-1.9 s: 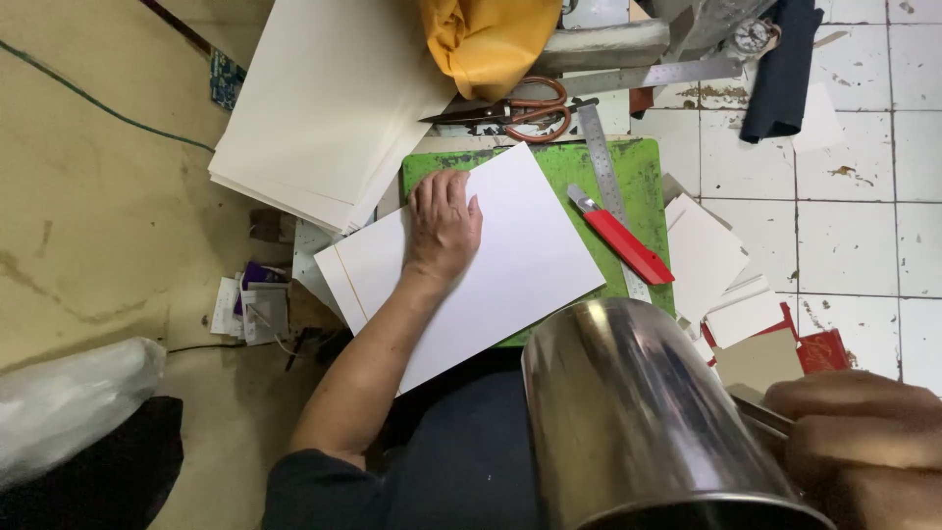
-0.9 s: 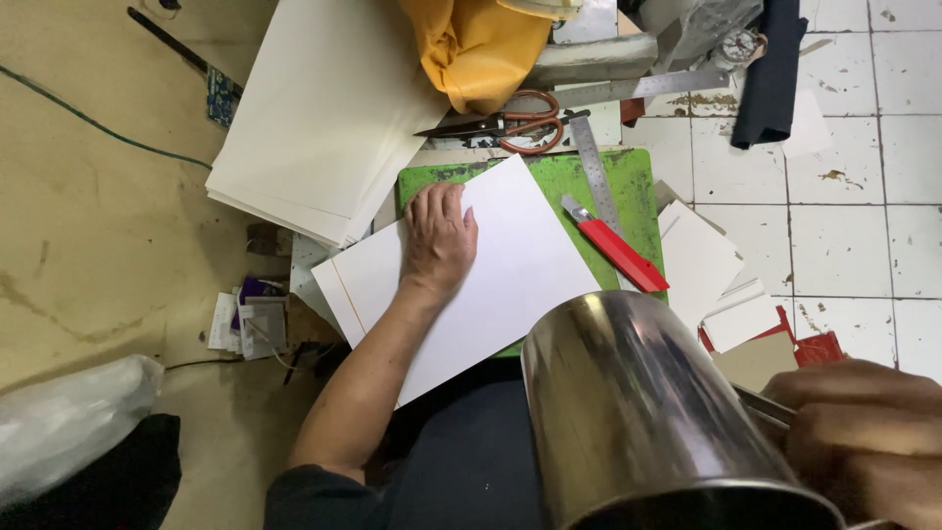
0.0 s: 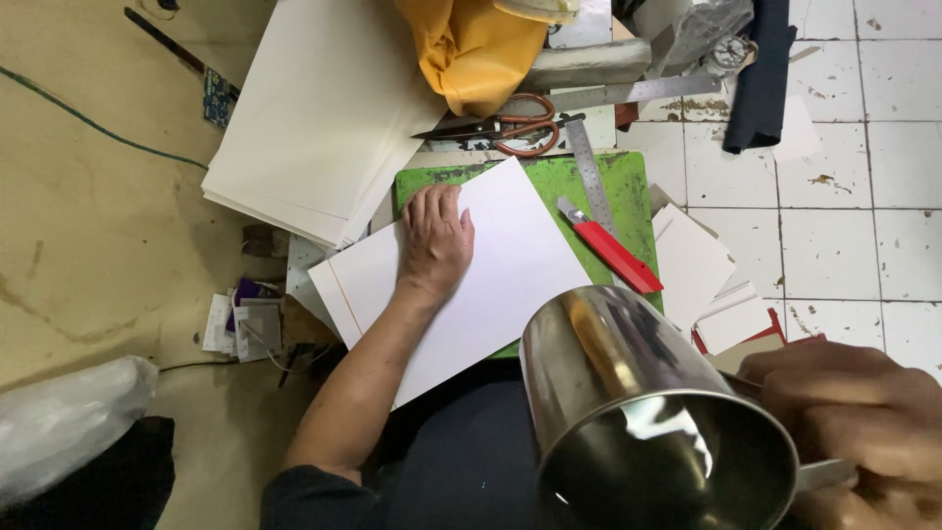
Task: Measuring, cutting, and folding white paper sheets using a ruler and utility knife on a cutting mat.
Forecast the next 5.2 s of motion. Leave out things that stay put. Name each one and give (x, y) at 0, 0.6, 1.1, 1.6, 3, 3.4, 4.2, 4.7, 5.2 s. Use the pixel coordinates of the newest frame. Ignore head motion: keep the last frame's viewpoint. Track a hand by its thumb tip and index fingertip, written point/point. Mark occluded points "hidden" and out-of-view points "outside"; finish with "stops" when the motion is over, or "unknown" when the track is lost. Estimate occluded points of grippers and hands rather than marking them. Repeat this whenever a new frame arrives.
stainless steel mug: (651, 412) (648, 410) (651, 412) (649, 404) hidden (783, 84) outside outside outside
right hand: (776, 459)/(821, 490) (800, 490)/(823, 474) (812, 502)/(828, 504) (790, 495)/(844, 518) unknown

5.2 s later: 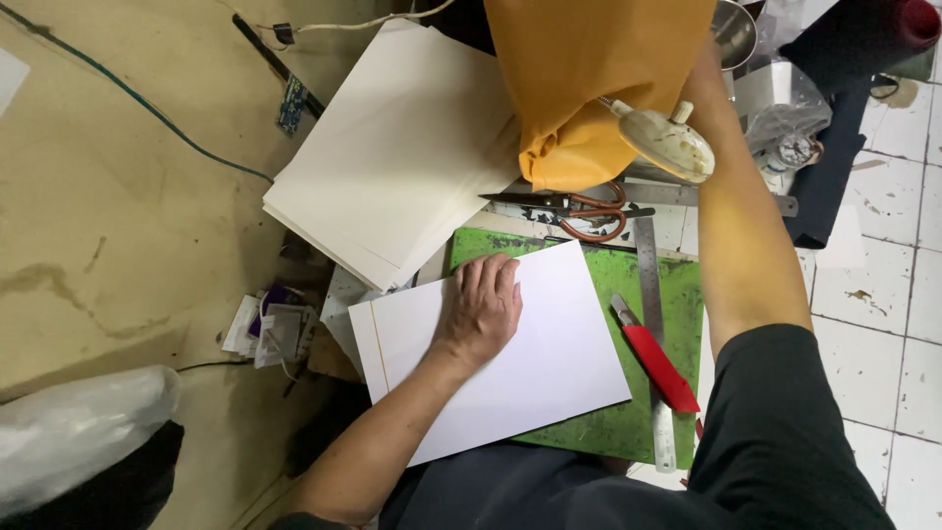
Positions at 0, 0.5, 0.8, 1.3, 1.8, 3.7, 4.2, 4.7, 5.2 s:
left hand: (515, 286)/(515, 264) (513, 284)/(513, 261) (513, 285)/(512, 263) (513, 284)/(514, 261) (518, 287)/(517, 259) (459, 38)/(471, 25) unknown
right hand: (662, 67)/(656, 31) (725, 35)/(722, 50) (740, 19)/(739, 15) (729, 34)/(735, 6) (550, 334)/(549, 311) (535, 356)/(535, 329) (535, 355)/(535, 329) (535, 355)/(535, 333) (541, 358)/(540, 338)

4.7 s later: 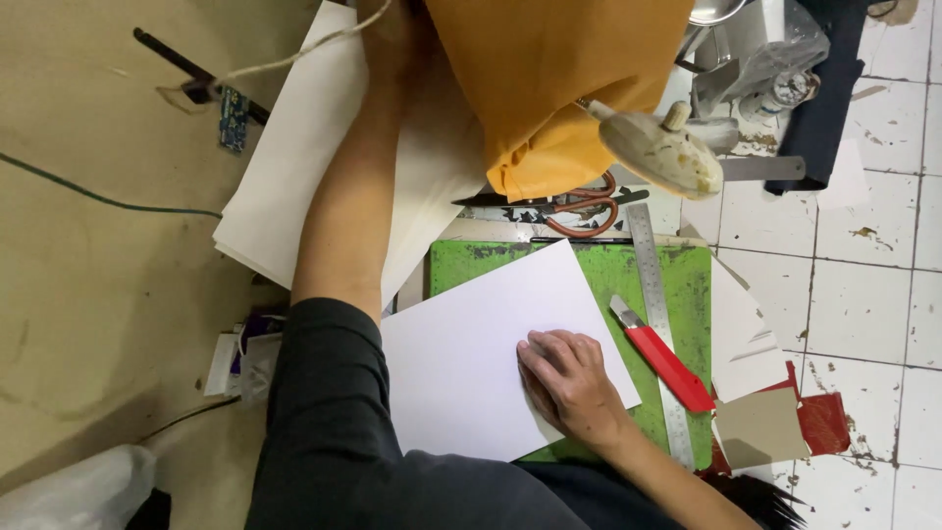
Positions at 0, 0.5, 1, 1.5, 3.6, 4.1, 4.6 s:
golden fried snack piece: hidden (397, 98) (489, 295) (517, 349) hidden outside (494, 272)
left hand: outside/(406, 8) (408, 119)/(385, 118) (489, 333)/(465, 316) (518, 386)/(493, 364) (513, 391)/(504, 324) stops

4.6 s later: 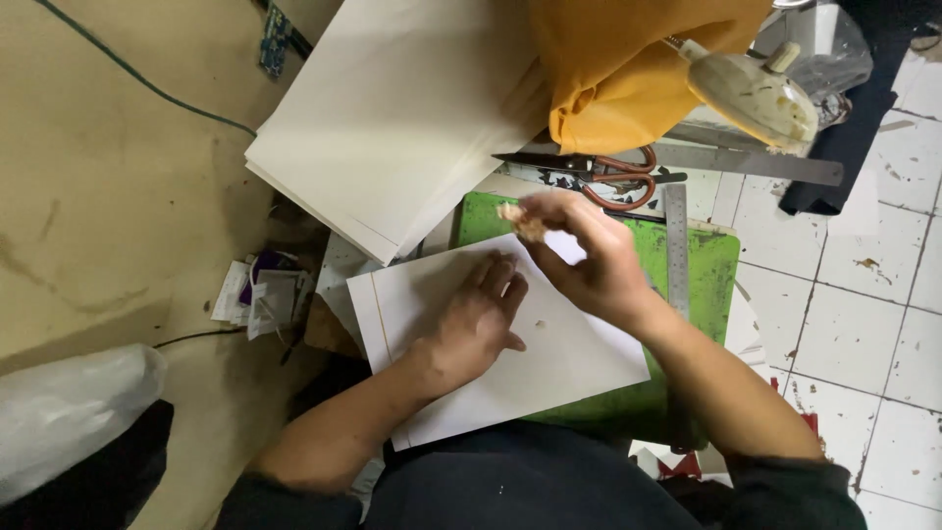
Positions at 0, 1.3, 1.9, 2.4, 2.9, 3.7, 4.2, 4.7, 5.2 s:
golden fried snack piece: (521, 221) (441, 126) stops
left hand: (521, 344)/(520, 285) (522, 352)/(521, 294) (517, 350)/(516, 292) (518, 347)/(517, 290) (524, 349)/(518, 288) (527, 349)/(518, 283) (526, 341)/(516, 290) (338, 94)/(340, 88) (314, 95)/(329, 100)
right hand: (520, 237)/(523, 217) outside (603, 476)/(603, 478) (549, 338)/(541, 338) outside (675, 377)/(686, 353) outside outside (686, 413)/(692, 394)

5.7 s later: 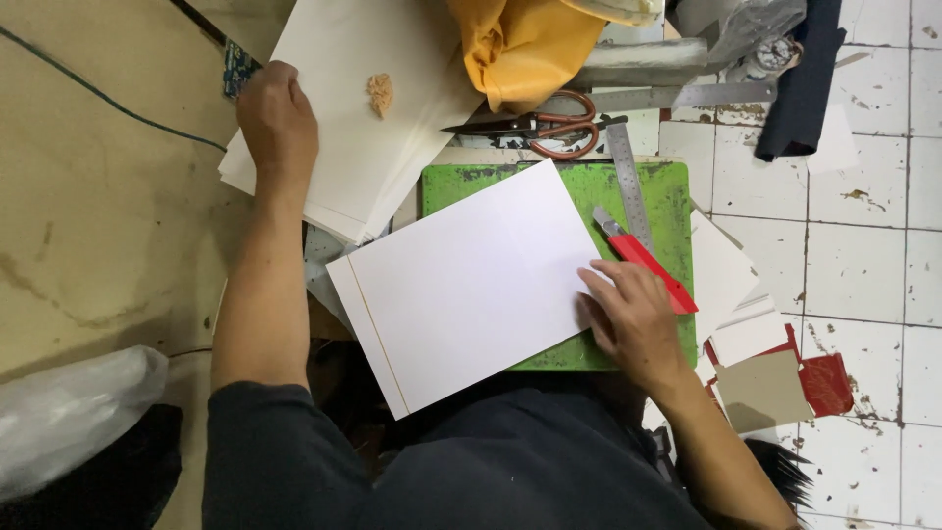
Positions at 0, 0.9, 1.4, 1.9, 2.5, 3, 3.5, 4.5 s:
red utility knife: (645, 261) (631, 255) (682, 322) (706, 339) (593, 384) (551, 374) (553, 367) (556, 365)
steel ruler: (640, 231) (640, 231) (638, 238) (649, 230) (518, 264) (505, 253) (505, 245) (507, 239)
left hand: (289, 84)/(295, 74) (555, 369)/(573, 341) (498, 264)/(480, 209) (498, 259)/(482, 209) (493, 252)/(474, 220) (489, 250)/(479, 207) stops
right hand: (580, 299)/(581, 270) (630, 277)/(651, 254) (647, 336)/(698, 310) (687, 346)/(701, 345) (573, 398)/(581, 363) (553, 398)/(564, 347) (559, 391)/(564, 341) (563, 387)/(565, 338)

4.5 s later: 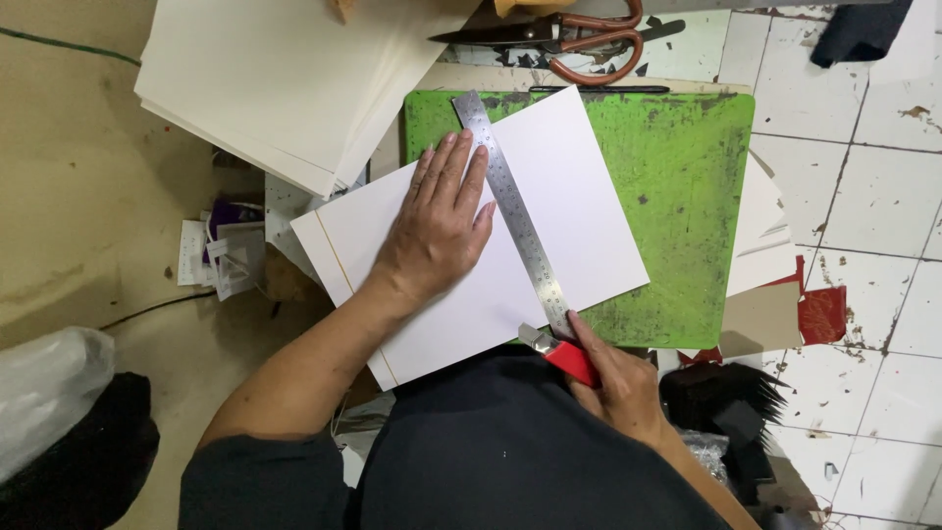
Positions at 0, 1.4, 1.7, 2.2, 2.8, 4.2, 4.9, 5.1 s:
red utility knife: (565, 358) (565, 355) (564, 356) (602, 338) (563, 281) (565, 356) stops
right hand: (570, 370)/(577, 317) (570, 369)/(576, 318) (570, 368)/(575, 318) (601, 350)/(599, 316) (568, 298)/(577, 282) (569, 369)/(581, 320) stops

